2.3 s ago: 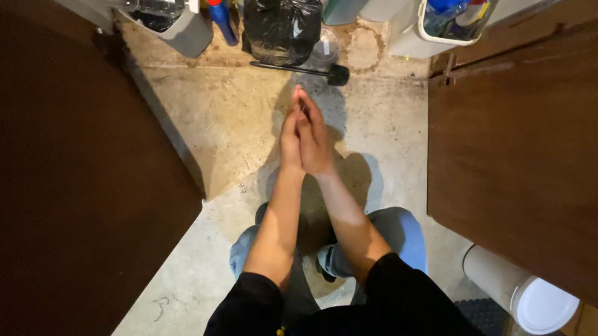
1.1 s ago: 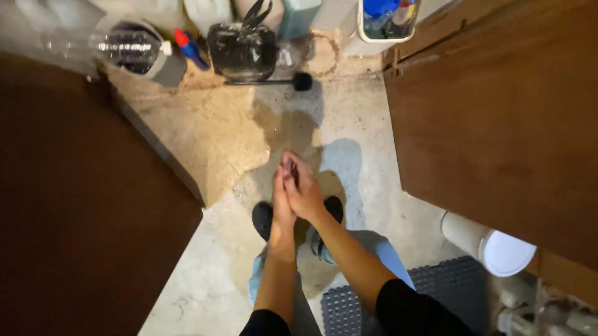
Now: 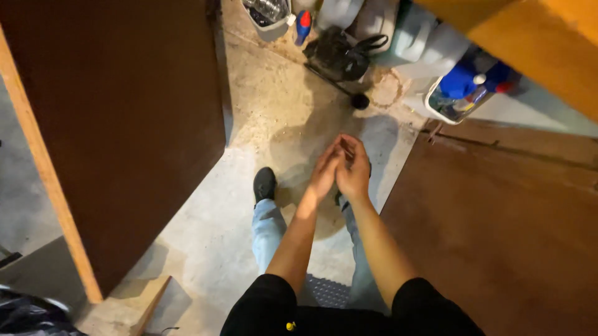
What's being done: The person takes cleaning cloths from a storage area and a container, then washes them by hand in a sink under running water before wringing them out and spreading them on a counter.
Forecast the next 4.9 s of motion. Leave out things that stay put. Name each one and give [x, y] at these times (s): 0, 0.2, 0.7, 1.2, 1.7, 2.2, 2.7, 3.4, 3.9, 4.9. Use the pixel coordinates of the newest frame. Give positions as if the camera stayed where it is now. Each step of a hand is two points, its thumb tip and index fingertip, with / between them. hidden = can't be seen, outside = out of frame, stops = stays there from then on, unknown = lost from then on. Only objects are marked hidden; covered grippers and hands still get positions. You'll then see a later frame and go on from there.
pink plastic tub: hidden hidden hidden hidden hidden [439, 121] [379, 209] outside outside outside
pink lid with strawberry label: hidden hidden hidden hidden hidden [481, 127] [396, 217] outside outside outside
left hand: [339, 152]/[341, 137] [339, 143]/[340, 133] [367, 141]/[371, 130] [367, 128]/[370, 123] [366, 118]/[370, 115] [385, 138]/[376, 114] [350, 209]/[347, 183] outside outside outside
right hand: [339, 148]/[343, 136] [338, 143]/[340, 133] [423, 86]/[436, 76] [582, 21]/outside outside [450, 158]/[473, 168] [391, 265]/[410, 264] outside unknown

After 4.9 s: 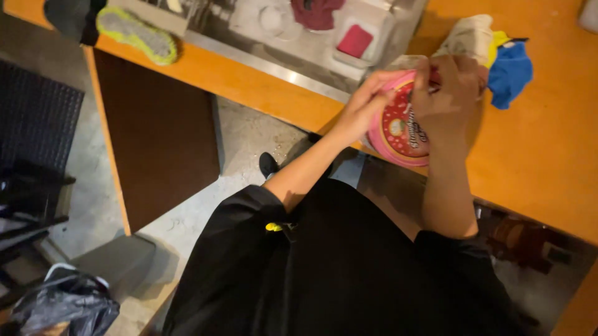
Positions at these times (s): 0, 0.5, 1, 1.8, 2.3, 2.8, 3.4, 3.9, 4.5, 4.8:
pink plastic tub: [407, 121] [417, 118] [407, 120] [392, 129] [392, 129] [390, 124] [398, 129] [401, 117] [395, 105] [389, 113]
pink lid with strawberry label: [418, 119] [470, 130] [502, 140] [458, 161] [451, 159] [398, 121] [408, 121] [410, 111] [399, 96] [382, 104]
left hand: [391, 93]/[402, 75] [385, 85]/[401, 68] [380, 91]/[386, 75] unknown
right hand: [426, 65]/[431, 70] [512, 78]/[514, 79] [539, 100]/[538, 100] [475, 143]/[473, 143] [466, 127]/[464, 126] [418, 84]/[418, 83] [418, 79]/[417, 76] [452, 86]/[462, 68] [420, 72]/[422, 74] [420, 104]/[430, 113]

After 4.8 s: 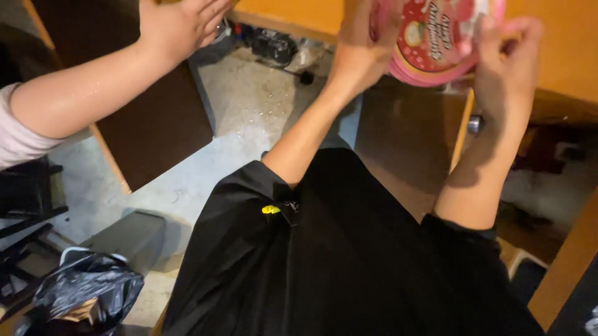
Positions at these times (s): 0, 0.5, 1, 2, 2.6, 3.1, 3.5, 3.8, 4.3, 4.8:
pink plastic tub: [432, 39] [366, 99] [340, 86] hidden hidden hidden hidden hidden hidden hidden
pink lid with strawberry label: [437, 30] [369, 94] [344, 75] hidden hidden hidden hidden hidden hidden hidden
brown cabinet door: [149, 117] [149, 117] [149, 117] [149, 117] [149, 117] [149, 117] [224, 82] [225, 99] [203, 87] [210, 103]
brown cabinet door: [411, 145] [411, 145] [411, 145] [411, 145] [411, 145] [411, 145] [412, 139] [386, 173] [354, 168] hidden
yellow Nabati tin: [287, 18] [287, 18] [287, 18] [287, 18] [287, 18] [287, 18] [287, 18] [287, 18] [287, 18] [179, 46]
yellow tin lid: [171, 17] [171, 17] [171, 17] [171, 17] [171, 17] [171, 17] [171, 17] [171, 17] [171, 17] [175, 59]
left hand: [395, 14]/[386, 12] [337, 82]/[325, 96] [319, 70]/[316, 72] [324, 83]/[326, 83] [322, 81]/[324, 80] [261, 124]/[260, 120] [205, 126]/[200, 136] [232, 122]/[231, 132] [265, 107]/[271, 108] [207, 91]/[133, 45]
right hand: [488, 26]/[493, 36] [390, 110]/[384, 106] [359, 84]/[356, 87] outside outside [393, 117]/[395, 122] [433, 168]/[453, 174] [395, 173]/[401, 178] [319, 135]/[316, 135] [192, 50]/[208, 10]

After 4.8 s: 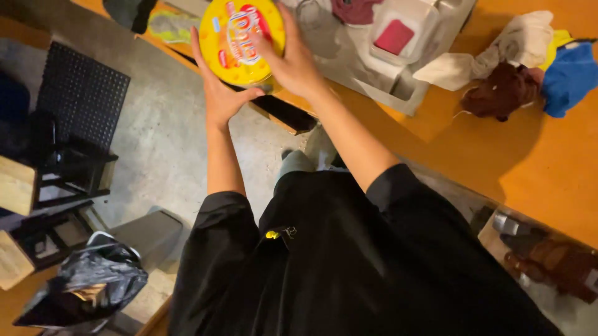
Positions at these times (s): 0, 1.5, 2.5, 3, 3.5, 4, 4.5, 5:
yellow Nabati tin: [245, 49] [481, 148] [462, 150] [443, 165] [463, 182] [451, 189] [446, 185] [469, 130]
yellow tin lid: [241, 39] [509, 153] [487, 150] [471, 162] [506, 179] [587, 267] [558, 191] [572, 85]
plastic container with red sponge: [399, 34] [432, 42] hidden hidden hidden hidden hidden hidden
left hand: [266, 90]/[201, 35] [416, 44]/[417, 43] outside [491, 136]/[495, 147] [510, 143]/[506, 156] [505, 120]/[507, 129] [440, 167]/[459, 132] [423, 110]/[443, 73]
right hand: [260, 41]/[283, 3] [545, 150]/[561, 151] [560, 121]/[552, 140] [517, 113]/[512, 121] [548, 143]/[549, 152] outside [516, 188]/[528, 195] [472, 170]/[524, 139]

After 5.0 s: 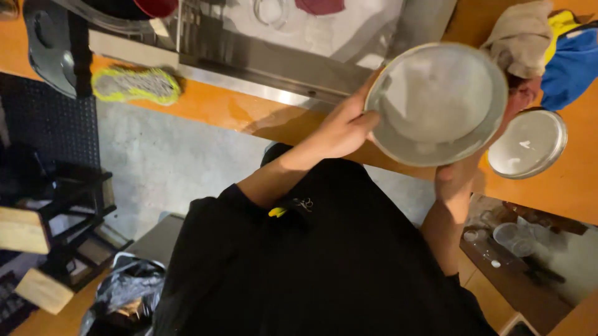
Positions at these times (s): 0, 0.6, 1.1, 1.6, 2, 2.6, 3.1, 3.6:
yellow Nabati tin: [435, 105] outside outside outside outside stops
maroon cloth: [320, 6] [320, 6] outside outside stops
clear round plastic container: [270, 11] [270, 11] [270, 11] [294, 5] [301, 12] outside outside outside
left hand: [374, 115]/[387, 66] outside outside [311, 2]/outside outside/[285, 4] outside outside outside
right hand: [440, 173]/[493, 113] outside outside outside outside outside outside outside

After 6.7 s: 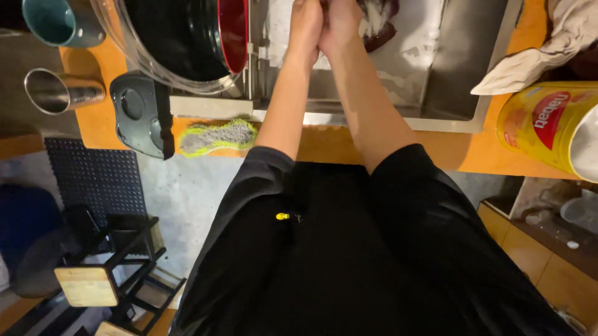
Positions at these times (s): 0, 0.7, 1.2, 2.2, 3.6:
maroon cloth: [376, 22] [376, 22] [359, 7] outside outside
left hand: outside/[332, 0] outside/[310, 3] outside [335, 9]/[346, 29] [351, 6]/[347, 10]
right hand: outside [341, 15]/[330, 15] [389, 5]/[384, 12] [374, 2]/outside [366, 11]/[371, 7]

